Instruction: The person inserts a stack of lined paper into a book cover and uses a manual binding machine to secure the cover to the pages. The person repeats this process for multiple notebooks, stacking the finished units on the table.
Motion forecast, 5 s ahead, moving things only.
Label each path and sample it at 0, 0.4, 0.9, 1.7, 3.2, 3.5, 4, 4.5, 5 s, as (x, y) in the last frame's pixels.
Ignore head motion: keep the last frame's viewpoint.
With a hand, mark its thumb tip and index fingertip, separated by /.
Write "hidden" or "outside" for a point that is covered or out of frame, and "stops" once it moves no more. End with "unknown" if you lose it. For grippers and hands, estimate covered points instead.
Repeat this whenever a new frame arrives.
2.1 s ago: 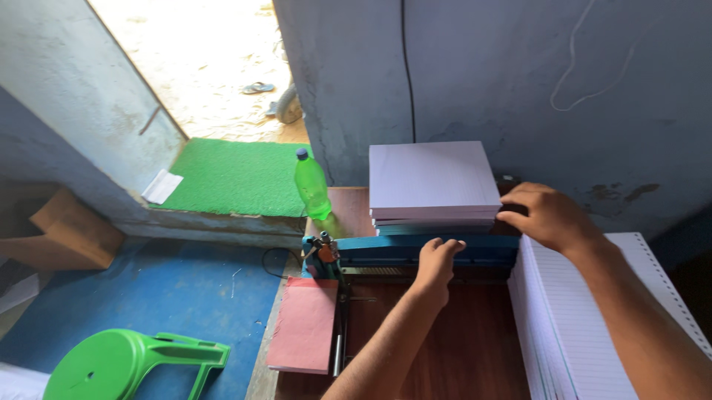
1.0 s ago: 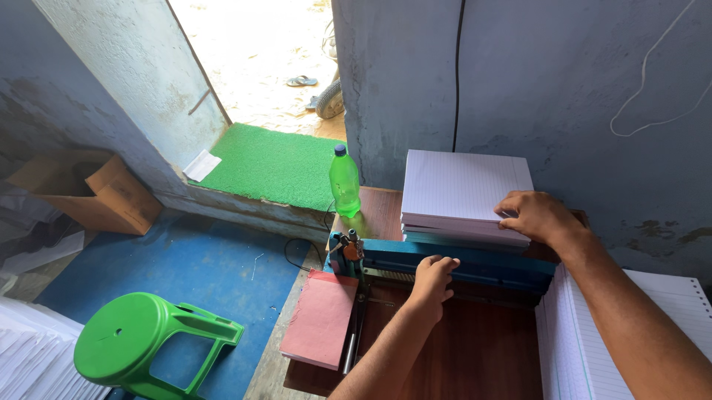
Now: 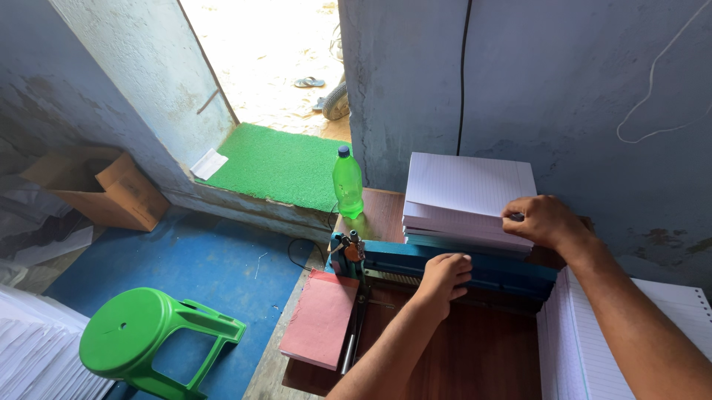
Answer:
bunch of lined paper sheets: (469, 186) (468, 191) (470, 187) (471, 188) (450, 337) (447, 341) (445, 326) (433, 323) (428, 322)
left hand: (465, 257)/(465, 257) (481, 245)/(482, 247) (480, 244)/(482, 244) (457, 210)/(462, 213) (406, 357)/(415, 365) (407, 356)/(418, 360) (408, 338)/(415, 343) (398, 335)/(404, 337) (392, 334)/(399, 338)
right hand: (503, 224)/(505, 220) (502, 230)/(505, 225) (503, 225)/(506, 221) (499, 221)/(512, 208) (486, 377)/(480, 386) (483, 376)/(474, 381) (480, 356)/(475, 362) (468, 352)/(467, 358) (482, 350)/(488, 347)

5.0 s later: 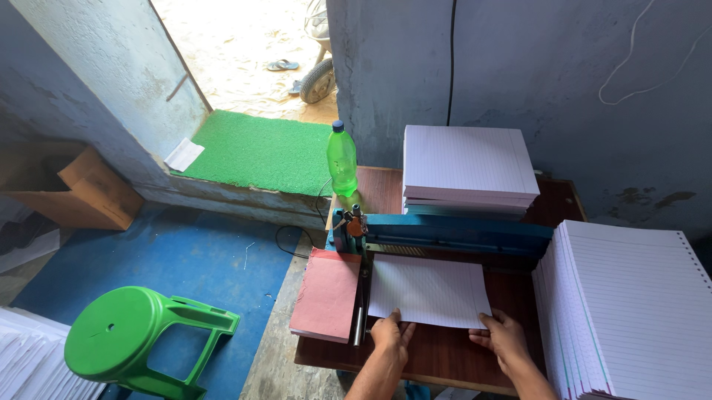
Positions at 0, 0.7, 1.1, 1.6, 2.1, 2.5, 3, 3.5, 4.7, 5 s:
bunch of lined paper sheets: (428, 290) (429, 290) (429, 291) (430, 292) (431, 292) (431, 292) (429, 292) (430, 294) (439, 278) (453, 261)
left hand: (394, 305)/(401, 309) (404, 310)/(401, 315) (400, 316)/(397, 317) (402, 317)/(398, 319) (402, 318)/(396, 321) (401, 317)/(401, 319) (402, 321)/(394, 325) (394, 323)/(396, 324) (430, 286)/(440, 278) (426, 257)/(432, 247)
right hand: (480, 312)/(485, 310) (479, 313)/(488, 304) (478, 313)/(490, 304) (473, 314)/(487, 305) (472, 315)/(488, 304) (472, 317)/(488, 305) (478, 316)/(488, 305) (482, 317)/(488, 306) (501, 294)/(491, 288) (476, 279)/(482, 263)

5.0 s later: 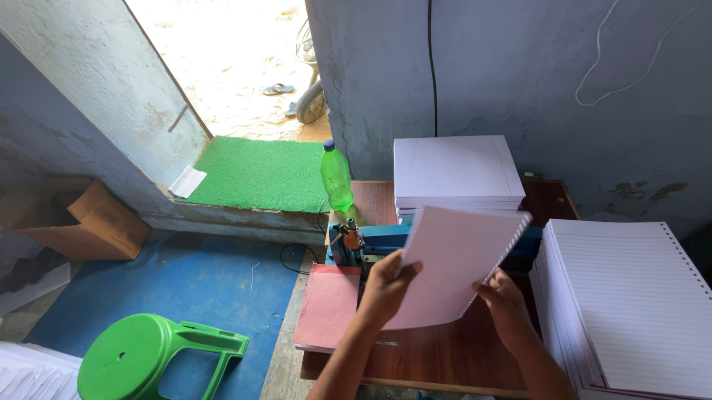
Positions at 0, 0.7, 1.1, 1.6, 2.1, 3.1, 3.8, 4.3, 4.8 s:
bunch of lined paper sheets: (451, 267) (512, 267) (623, 279) (683, 295) (679, 293) (635, 263) stops
left hand: (421, 264)/(426, 253) (455, 256)/(459, 252) (541, 265)/(532, 257) (579, 278)/(568, 279) (568, 283)/(550, 272) (608, 287)/(545, 287) (556, 271)/(514, 266) (472, 241)/(457, 240) (449, 228)/(438, 227)
right hand: (474, 283)/(480, 267) (551, 279)/(544, 272) (647, 294)/(647, 282) (700, 317)/(702, 306) (685, 319)/(704, 303) (695, 296)/(681, 328) (662, 260)/(697, 257) (496, 202)/(498, 183) (478, 202)/(474, 188)

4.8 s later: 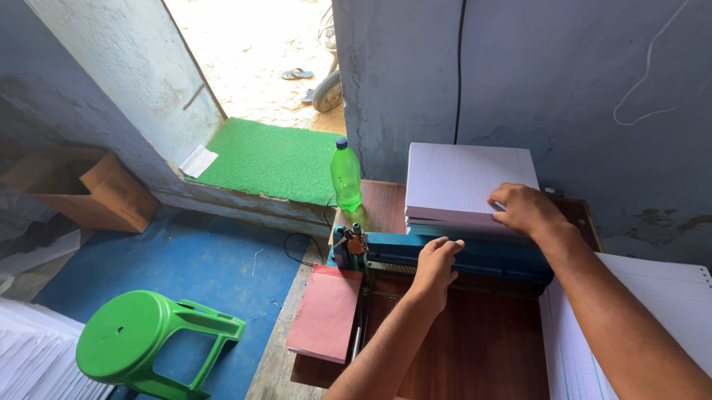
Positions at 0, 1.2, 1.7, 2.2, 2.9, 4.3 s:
lined sheets with teal cover: (471, 179) (471, 172) (470, 176) (466, 179) (468, 176) (475, 150)
left hand: (460, 243)/(447, 239) (458, 185)/(463, 193) (445, 194)/(455, 200) (439, 192)/(449, 198) (444, 199)/(451, 199) (440, 180)/(434, 195)
right hand: (492, 217)/(490, 202) (498, 214)/(495, 196) (504, 218)/(495, 198) (491, 223)/(492, 202) (476, 217)/(488, 203) (526, 140)/(527, 134)

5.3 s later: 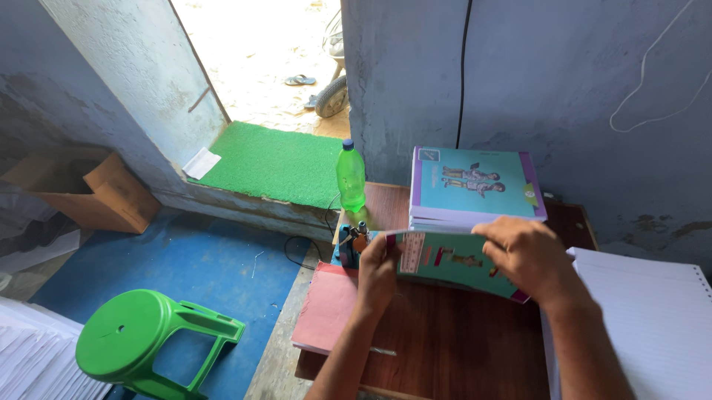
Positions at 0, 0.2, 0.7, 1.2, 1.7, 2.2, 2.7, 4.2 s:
lined sheets with teal cover: (458, 261) (453, 283) (454, 304) (458, 305) (459, 306) (459, 307) (458, 305) (447, 324)
left hand: (401, 245)/(404, 241) (401, 274)/(407, 267) (401, 293)/(405, 292) (395, 297)/(401, 279) (393, 300)/(401, 287) (394, 295)/(400, 290) (393, 290)/(401, 289) (379, 344)/(397, 331)
right hand: (480, 243)/(473, 232) (477, 271)/(472, 265) (498, 309)/(505, 286) (523, 318)/(515, 298) (523, 317)/(512, 309) (527, 314)/(521, 310) (527, 312)/(525, 309) (507, 359)/(510, 351)

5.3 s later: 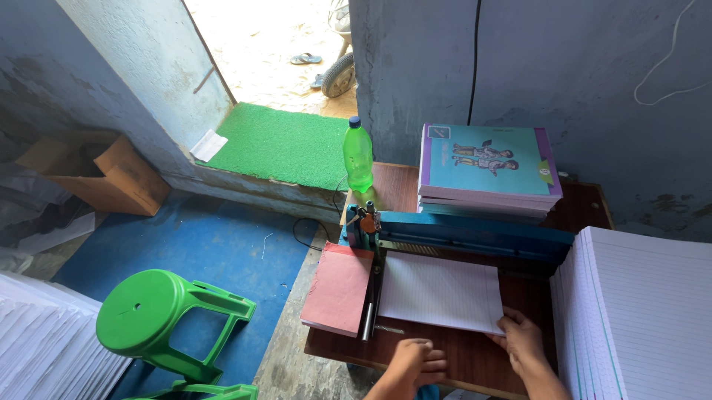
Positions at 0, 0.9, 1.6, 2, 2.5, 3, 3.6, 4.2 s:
left hand: (428, 341)/(430, 342) (425, 303)/(414, 312) (424, 308)/(408, 315) (420, 311)/(408, 317) (418, 312)/(409, 316) (418, 313)/(408, 319) (421, 315)/(409, 321) (413, 316)/(406, 321)
right hand: (500, 317)/(499, 309) (490, 303)/(495, 301) (484, 291)/(499, 285) (480, 289)/(503, 282) (480, 293)/(503, 284) (477, 293)/(503, 283) (480, 293)/(503, 283) (493, 292)/(499, 290)

